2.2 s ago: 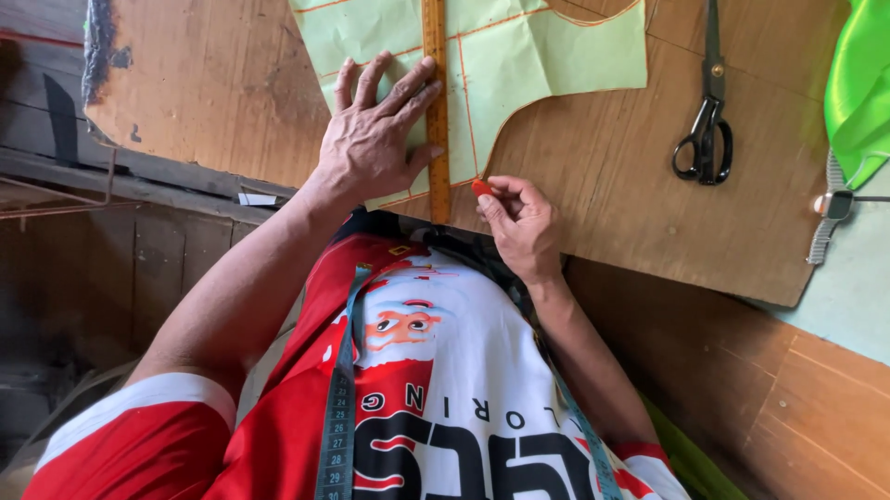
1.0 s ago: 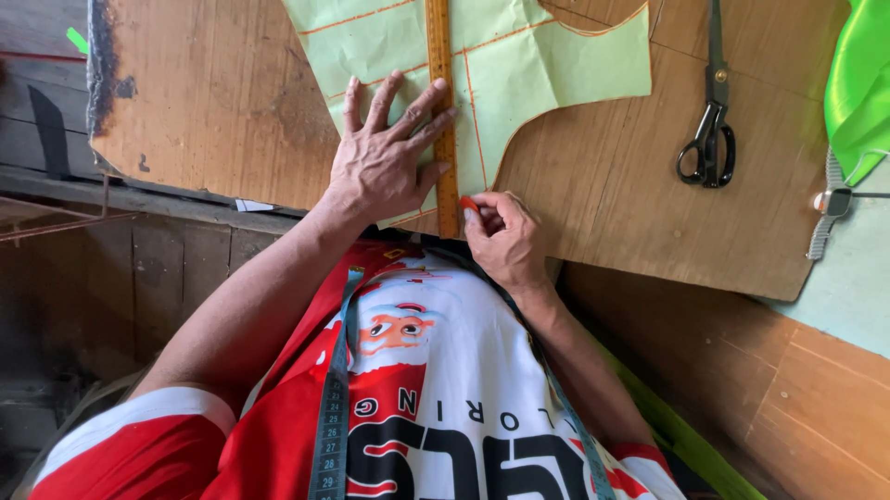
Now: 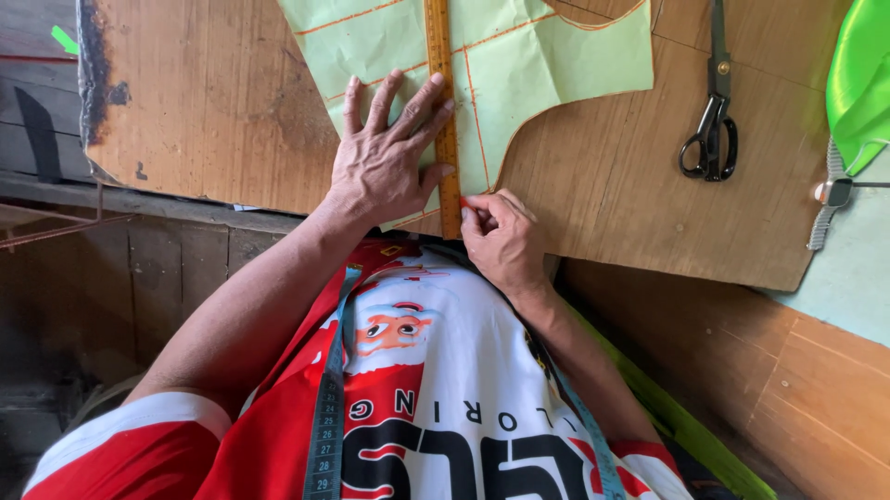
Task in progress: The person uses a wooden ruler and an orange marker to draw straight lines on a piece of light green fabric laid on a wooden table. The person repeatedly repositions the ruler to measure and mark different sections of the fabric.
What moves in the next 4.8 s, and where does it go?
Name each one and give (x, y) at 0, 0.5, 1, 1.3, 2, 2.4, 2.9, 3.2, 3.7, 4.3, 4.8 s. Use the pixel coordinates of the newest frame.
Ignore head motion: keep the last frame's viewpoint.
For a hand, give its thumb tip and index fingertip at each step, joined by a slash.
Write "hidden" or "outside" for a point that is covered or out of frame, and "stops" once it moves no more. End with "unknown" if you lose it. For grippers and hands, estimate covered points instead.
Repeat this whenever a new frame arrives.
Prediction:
wooden ruler: (444, 117) (441, 99) (442, 101) (443, 105) (452, 118) (485, 135) (479, 146) (519, 100) outside outside outside
orange marking chalk: (464, 203) (452, 50) (509, 158) (543, 223) hidden hidden hidden hidden hidden hidden hidden
left hand: (449, 169)/(451, 100) (448, 168)/(450, 99) (447, 173)/(448, 103) (450, 172)/(449, 108) (442, 199)/(441, 150) (439, 199)/(440, 150) (472, 173)/(481, 112) (492, 158)/(470, 79) outside outside outside
right hand: (470, 208)/(468, 205) (458, 55)/(458, 56) (465, 113)/(472, 138) (551, 233)/(544, 213) (467, 247)/(462, 273) (483, 255)/(479, 281) (477, 262)/(471, 282) (488, 263)/(486, 288) (521, 91)/(506, 115) outside outside

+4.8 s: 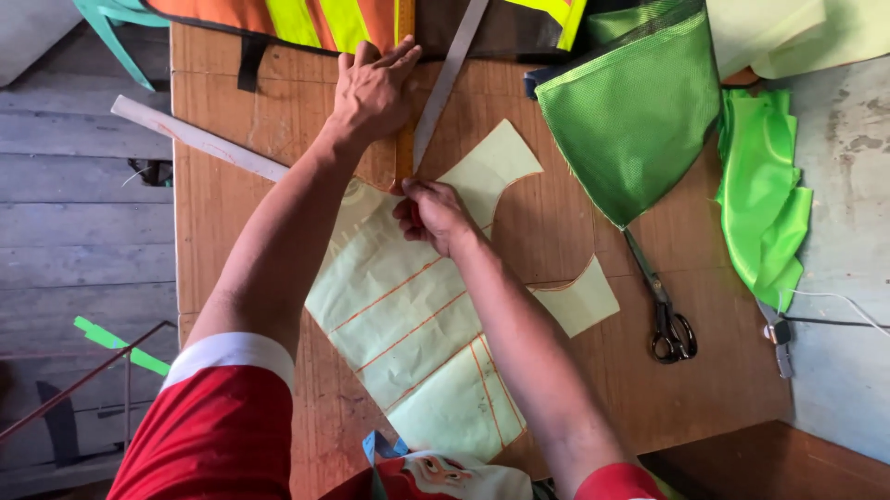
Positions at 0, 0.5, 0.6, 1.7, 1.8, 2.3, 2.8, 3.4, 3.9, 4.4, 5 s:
wooden ruler: (405, 76) (496, 198) (543, 235) (497, 372) (497, 370) (499, 374) (532, 370) (546, 364) (585, 355) (565, 350) (509, 375)
right hand: (406, 180)/(393, 192) (497, 259)/(489, 269) (545, 324)/(538, 339) (536, 474)/(524, 480) (536, 474)/(523, 479) (525, 485)/(511, 484) (545, 487)/(526, 483) (553, 485)/(536, 483) (565, 475)/(549, 472) (559, 473)/(543, 470) (527, 484)/(524, 494)

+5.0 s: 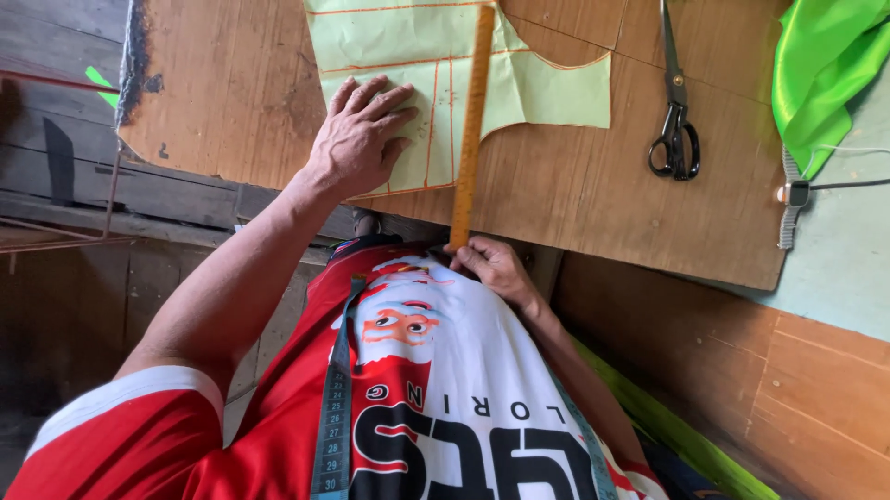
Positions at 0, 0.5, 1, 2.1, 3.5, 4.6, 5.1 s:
wooden ruler: (471, 129) (449, 136) (434, 137) (438, 138) (437, 149) stops
left hand: (403, 142)/(415, 112) (422, 111)/(438, 70) (424, 116)/(446, 80) (422, 113)/(444, 77) (423, 112)/(443, 88) (409, 75)/(448, 78) (402, 69)/(450, 80)
right hand: (459, 250)/(454, 266) (438, 255)/(427, 258) (427, 259)/(423, 263) (432, 259)/(424, 262) (425, 260)/(421, 269) (433, 259)/(428, 264) (430, 259)/(422, 262)

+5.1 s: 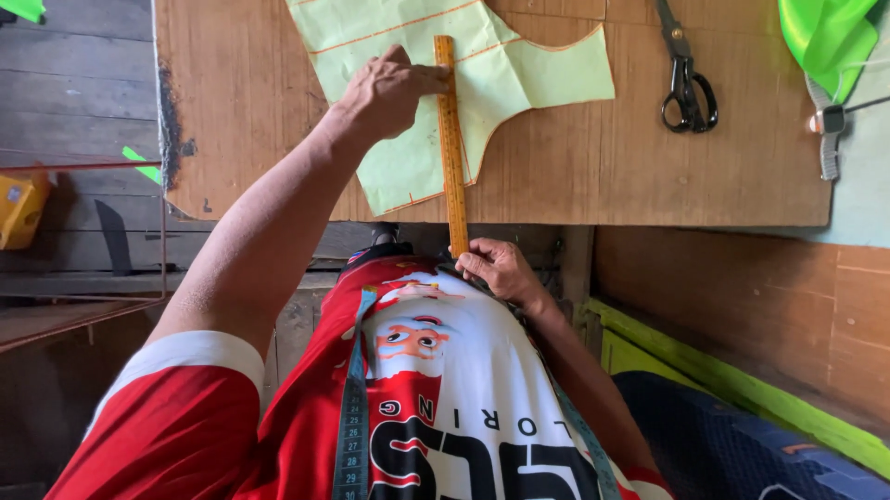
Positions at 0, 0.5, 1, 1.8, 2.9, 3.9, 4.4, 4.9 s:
orange marking chalk: hidden hidden hidden hidden (518, 225) (473, 234) (491, 199) (470, 174)
left hand: (402, 82)/(449, 82) (403, 71)/(450, 41) (384, 83)/(442, 59) (437, 93)/(445, 64) (451, 151)/(449, 68) stops
right hand: (461, 256)/(454, 260) (459, 255)/(454, 261) (459, 255)/(456, 261) (458, 256)/(453, 264) (516, 232)/(515, 201) (471, 235)/(463, 233) (487, 205)/(482, 197) (469, 172)/(475, 171)

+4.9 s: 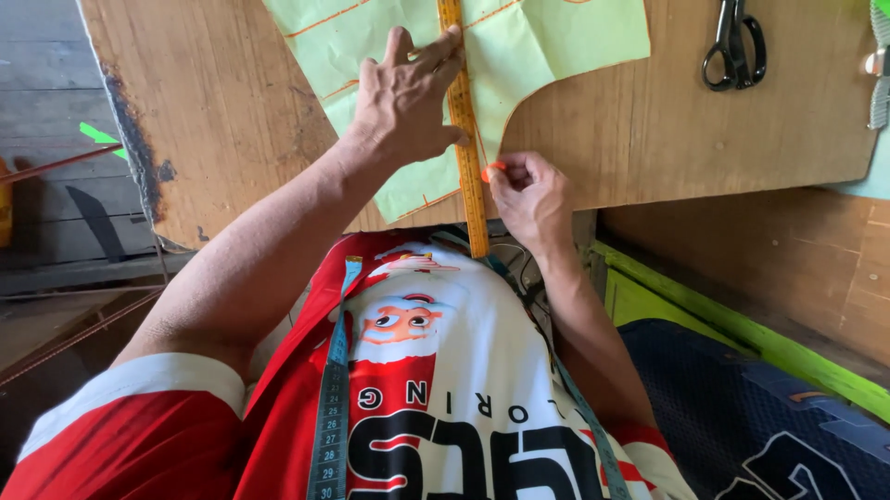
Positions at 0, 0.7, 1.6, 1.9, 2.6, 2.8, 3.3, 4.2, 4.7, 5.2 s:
wooden ruler: (464, 133) (465, 125) (464, 140) (466, 141) (651, 84) (619, 78) (642, 45) (688, 26) (645, 4) outside
orange marking chalk: (492, 171) (478, 5) (517, 258) hidden hidden hidden hidden hidden hidden hidden
light green fabric pattern piece: (424, 21) (424, 21) (424, 21) (424, 21) outside outside outside (454, 4) outside outside
left hand: (466, 143)/(459, 46) (466, 143)/(459, 53) (466, 147)/(456, 63) (469, 148)/(458, 67) (469, 161)/(461, 81) (458, 163)/(459, 86) (405, 157)/(432, 87) (444, 134)/(439, 74) (449, 154)/(437, 99) (431, 134)/(427, 77)
right hand: (491, 169)/(497, 166) (474, 11)/(473, 15) (532, 242)/(519, 244) (484, 239)/(483, 247) (571, 217)/(568, 218) (554, 212)/(548, 214) (561, 203)/(554, 216) (662, 193)/(659, 190) (632, 153)/(630, 154) (620, 138)/(619, 141)

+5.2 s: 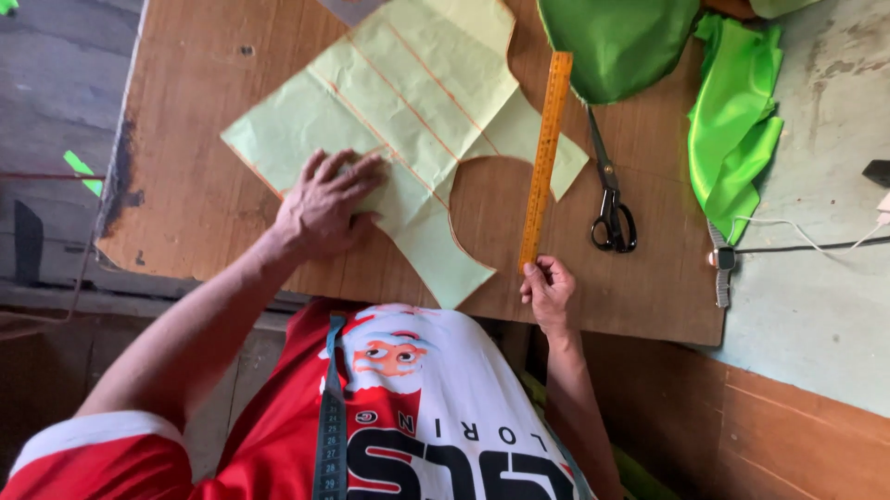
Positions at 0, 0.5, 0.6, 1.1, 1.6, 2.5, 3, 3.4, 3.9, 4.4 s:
wooden ruler: (545, 161) (546, 159) (543, 157) (541, 162) (441, 218) (425, 227) stops
left hand: (376, 221)/(383, 178) (395, 233)/(396, 211) (399, 241)/(399, 218) (398, 243)/(399, 220) (387, 210)/(389, 185) (401, 220)/(406, 177) stops
right hand: (529, 263)/(530, 266) (531, 262)/(532, 265) (531, 262)/(532, 264) (524, 268)/(526, 270) (458, 315)/(460, 310) (451, 314)/(452, 311) (452, 323)/(455, 323) (457, 322)/(456, 327) (460, 320)/(458, 325) (460, 323)/(459, 333)

